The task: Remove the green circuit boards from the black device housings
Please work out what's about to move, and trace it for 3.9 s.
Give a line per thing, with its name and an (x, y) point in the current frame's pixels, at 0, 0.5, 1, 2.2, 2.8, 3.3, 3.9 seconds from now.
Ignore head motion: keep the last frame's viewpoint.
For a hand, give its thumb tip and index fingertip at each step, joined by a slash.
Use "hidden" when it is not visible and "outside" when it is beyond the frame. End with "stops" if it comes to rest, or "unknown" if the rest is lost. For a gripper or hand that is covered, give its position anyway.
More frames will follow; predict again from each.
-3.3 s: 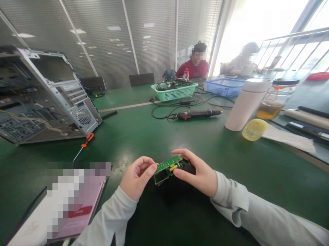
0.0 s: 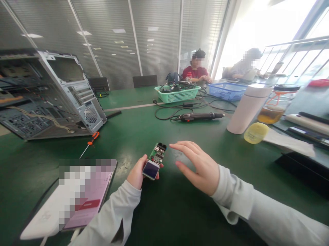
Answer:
green circuit board with small screen: (155, 161) (159, 162) (166, 167) (171, 161) stops
left hand: (151, 152)/(161, 166) (156, 154)/(160, 161) (160, 164)/(162, 158) (167, 174)/(157, 144) (165, 170)/(161, 153) stops
right hand: (181, 160)/(172, 147) (178, 160)/(174, 149) (175, 174)/(172, 158) (176, 168)/(175, 156) (175, 171)/(174, 158) (175, 170)/(175, 157) (176, 167)/(173, 159)

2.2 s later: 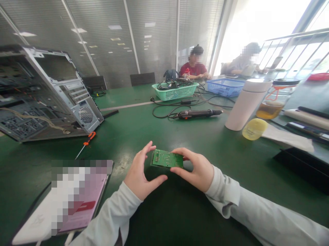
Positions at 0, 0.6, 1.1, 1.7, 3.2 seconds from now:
green circuit board with small screen: (167, 160) (166, 162) (167, 161) (166, 161) (304, 154)
left hand: (163, 174)/(153, 143) (161, 170)/(157, 152) stops
right hand: (171, 168)/(171, 155) (170, 171)/(169, 158) (171, 170)/(170, 156) (171, 167)/(169, 158) (320, 162)/outside

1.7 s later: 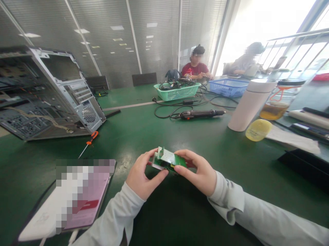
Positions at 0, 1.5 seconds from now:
green circuit board with small screen: (169, 161) (310, 156)
right hand: (174, 167)/(172, 158) (327, 164)/outside

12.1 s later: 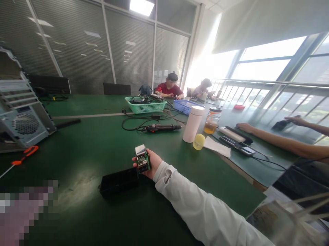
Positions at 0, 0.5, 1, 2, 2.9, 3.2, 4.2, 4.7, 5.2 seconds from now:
black device housing: (120, 182) (120, 182) (120, 182) (120, 182) (140, 161) (141, 159) (218, 171) stops
green circuit board with small screen: (142, 159) (142, 159) (143, 159) (111, 163) (100, 168) (104, 167) (107, 171) (111, 180) (129, 163)
right hand: (146, 151)/(135, 153) (146, 151)/(135, 153) (146, 151)/(135, 154) (125, 155)/(121, 145) (142, 157)/(128, 169) (145, 151)/(136, 166) (174, 164)/(175, 149) (103, 170)/(116, 178) (132, 152)/(119, 170)

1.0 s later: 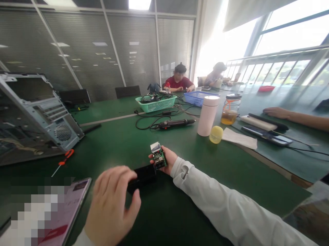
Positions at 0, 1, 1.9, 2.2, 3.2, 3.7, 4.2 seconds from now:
black device housing: (142, 178) (142, 178) (155, 157) (156, 156) (241, 164) stops
green circuit board with small screen: (158, 156) (130, 161) (121, 165) (125, 164) (128, 168) (132, 175) (146, 160)
left hand: (135, 181)/(134, 167) (128, 165)/(126, 160) (120, 163)/(127, 162) (124, 163)/(129, 163) (121, 165)/(132, 171) unknown
right hand: (161, 147)/(150, 151) (141, 153)/(137, 144) (158, 154)/(145, 165) (159, 148)/(153, 162) (190, 159)/(190, 144) (124, 167)/(136, 174) (148, 150)/(138, 166)

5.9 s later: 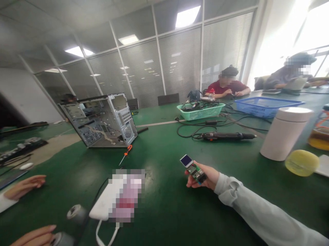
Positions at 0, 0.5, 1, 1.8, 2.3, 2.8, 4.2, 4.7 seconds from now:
black device housing: outside outside outside outside hidden hidden (192, 180) (190, 174)
green circuit board with small screen: (193, 169) (193, 167) (254, 163) outside hidden hidden (182, 175) (191, 171)
right hand: (191, 161)/(184, 174) (194, 159)/(186, 174) (249, 165)/(257, 156) outside unknown

